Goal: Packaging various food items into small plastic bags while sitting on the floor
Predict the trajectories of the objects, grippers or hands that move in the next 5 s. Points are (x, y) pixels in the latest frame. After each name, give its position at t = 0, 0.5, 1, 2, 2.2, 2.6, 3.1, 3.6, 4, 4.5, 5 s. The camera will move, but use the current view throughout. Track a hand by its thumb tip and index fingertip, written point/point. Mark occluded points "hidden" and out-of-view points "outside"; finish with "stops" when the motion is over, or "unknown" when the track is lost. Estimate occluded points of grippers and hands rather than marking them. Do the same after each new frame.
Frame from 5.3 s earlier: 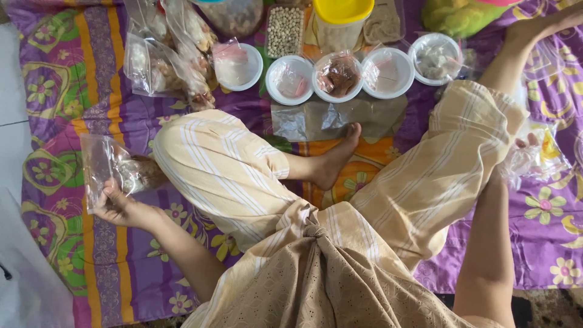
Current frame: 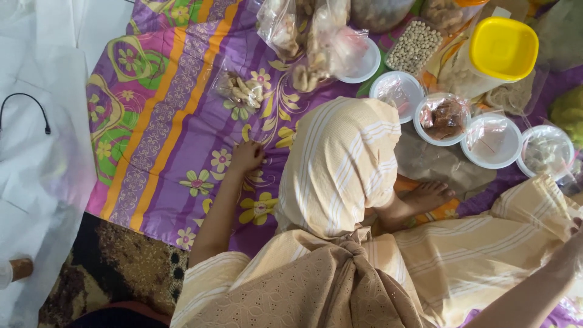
clear plastic bag of mixed crackers: (312, 69) (312, 69) (331, 65) (331, 70) (332, 69) (325, 68) (310, 75) (301, 59) (305, 63) stops
left hand: (264, 150)/(260, 147) (288, 104)/(269, 85) (328, 101)/(314, 57) (325, 97)/(318, 60) (328, 94)/(318, 58) (331, 89)/(313, 56) (327, 89)/(294, 63) (320, 66)/(277, 57) (326, 71)/(282, 59) (327, 77)/(283, 60) (257, 106)/(235, 109)

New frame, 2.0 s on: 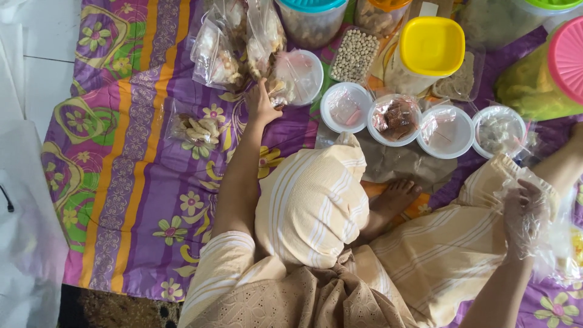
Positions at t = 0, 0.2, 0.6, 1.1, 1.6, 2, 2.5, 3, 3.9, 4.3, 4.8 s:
clear plastic bag of pale crackers: (196, 128) (196, 128) (196, 128) (196, 128) (196, 128) (196, 128) (196, 128) (196, 128) (201, 127) (197, 128) (216, 128)
clear plastic bag of mixed crackers: (281, 87) (283, 85) (273, 87) (260, 97) (248, 83) (254, 85) stops
left hand: (282, 113)/(266, 79) (285, 110)/(266, 77) (284, 106)/(258, 79) (280, 106)/(241, 89) (268, 86)/(224, 86) (276, 88)/(230, 86) (278, 95)/(232, 87) (216, 136)/(195, 143) (208, 130)/(193, 141) (209, 128)/(198, 136) (239, 130)/(208, 137)
right hand: (516, 189)/(520, 179) (518, 193)/(519, 179) (514, 191)/(517, 179) (510, 190)/(514, 178) (514, 192)/(517, 181) (514, 190)/(516, 176) (506, 187)/(509, 174) (497, 179)/(499, 169) (489, 177)/(493, 166) (490, 180)/(491, 168) (491, 184)/(489, 171)

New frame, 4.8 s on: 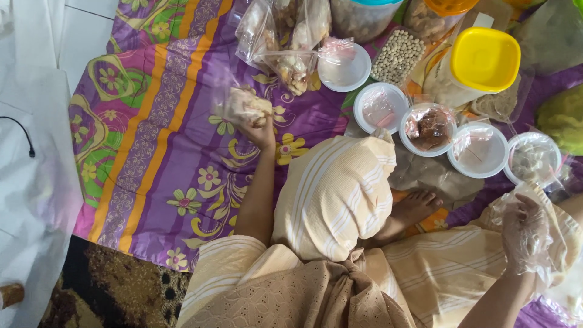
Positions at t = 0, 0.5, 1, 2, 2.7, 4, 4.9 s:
clear plastic bag of pale crackers: (244, 106) (251, 103) (251, 91) (251, 87) (239, 88) (240, 76) (242, 70)
left hand: (265, 112)/(234, 114) (272, 113)/(243, 113) (273, 97)/(245, 103) (277, 97)/(247, 101) (261, 92)/(229, 104) (263, 88)/(230, 85) (254, 85)/(229, 77)

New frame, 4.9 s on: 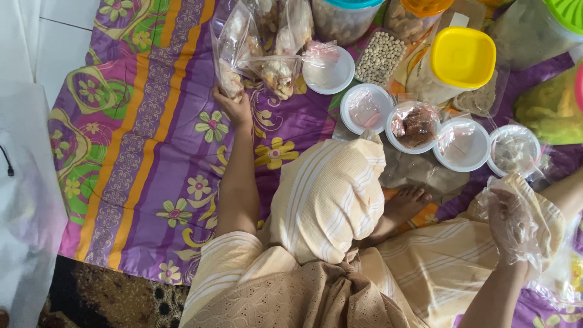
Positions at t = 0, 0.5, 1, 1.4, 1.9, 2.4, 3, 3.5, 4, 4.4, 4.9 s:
left hand: (242, 92)/(215, 84) (243, 90)/(213, 88) (246, 95)/(215, 94) (232, 120)/(215, 118) (205, 119)/(190, 122) (330, 114)/(322, 111) (382, 127)/(379, 126) (368, 125)/(367, 125) (368, 120)/(367, 120) (367, 117)/(366, 118) (370, 111)/(375, 99)
right hand: (493, 199)/(493, 191) (490, 194)/(489, 189) (488, 195)/(488, 187) (496, 197)/(495, 189) (521, 199)/(525, 194) (543, 211)/(539, 201) (558, 214)/(558, 202) (539, 220)/(549, 204) (552, 218)/(560, 200) (545, 218)/(554, 203) (547, 220)/(554, 208)

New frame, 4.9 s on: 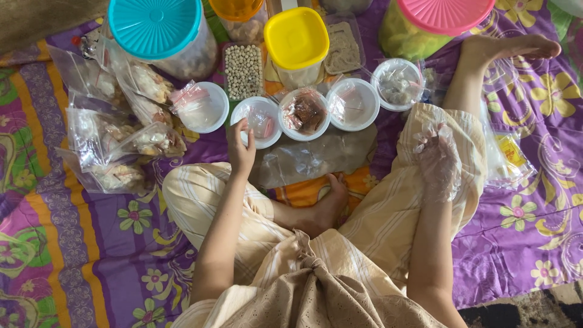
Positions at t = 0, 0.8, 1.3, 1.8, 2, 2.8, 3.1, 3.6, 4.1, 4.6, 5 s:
left hand: (250, 129)/(245, 119) (248, 134)/(244, 125) (246, 138)/(241, 128) (249, 137)/(240, 125) (252, 136)/(242, 124) (254, 135)/(250, 121) (256, 135)/(253, 123) (256, 135)/(254, 123) (255, 134)/(254, 122) (255, 135)/(254, 124) (287, 140)/(278, 119)
right hand: (442, 137)/(441, 123) (445, 140)/(444, 126) (440, 138)/(439, 128) (436, 134)/(433, 122) (431, 131)/(428, 119) (359, 127)/(358, 120) (358, 120)/(354, 120) (349, 122)/(355, 120) (341, 93)/(352, 94) (360, 104)/(361, 101) (356, 105)/(357, 99)

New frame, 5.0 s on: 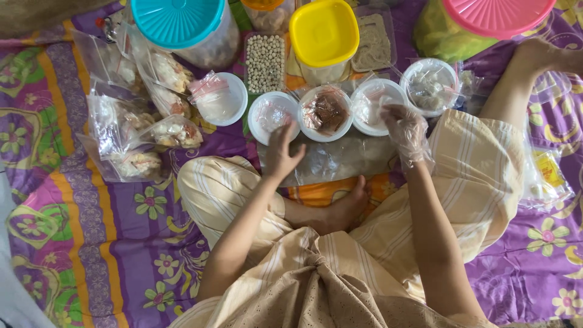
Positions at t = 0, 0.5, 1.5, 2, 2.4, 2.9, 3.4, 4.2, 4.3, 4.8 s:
left hand: (304, 141)/(297, 120) (360, 145)/(359, 115) (361, 135)/(351, 110) (362, 135)/(352, 111) (355, 136)/(353, 112) (350, 141)/(353, 121) (315, 157)/(305, 138) stops
right hand: (380, 110)/(382, 104) (362, 131)/(361, 120) (370, 125)/(366, 118) (372, 126)/(371, 120) (367, 132)/(367, 126) (354, 137)/(356, 134) (383, 103)/(384, 92) (409, 77)/(408, 75) (408, 53)/(404, 45) (385, 58)/(382, 51)

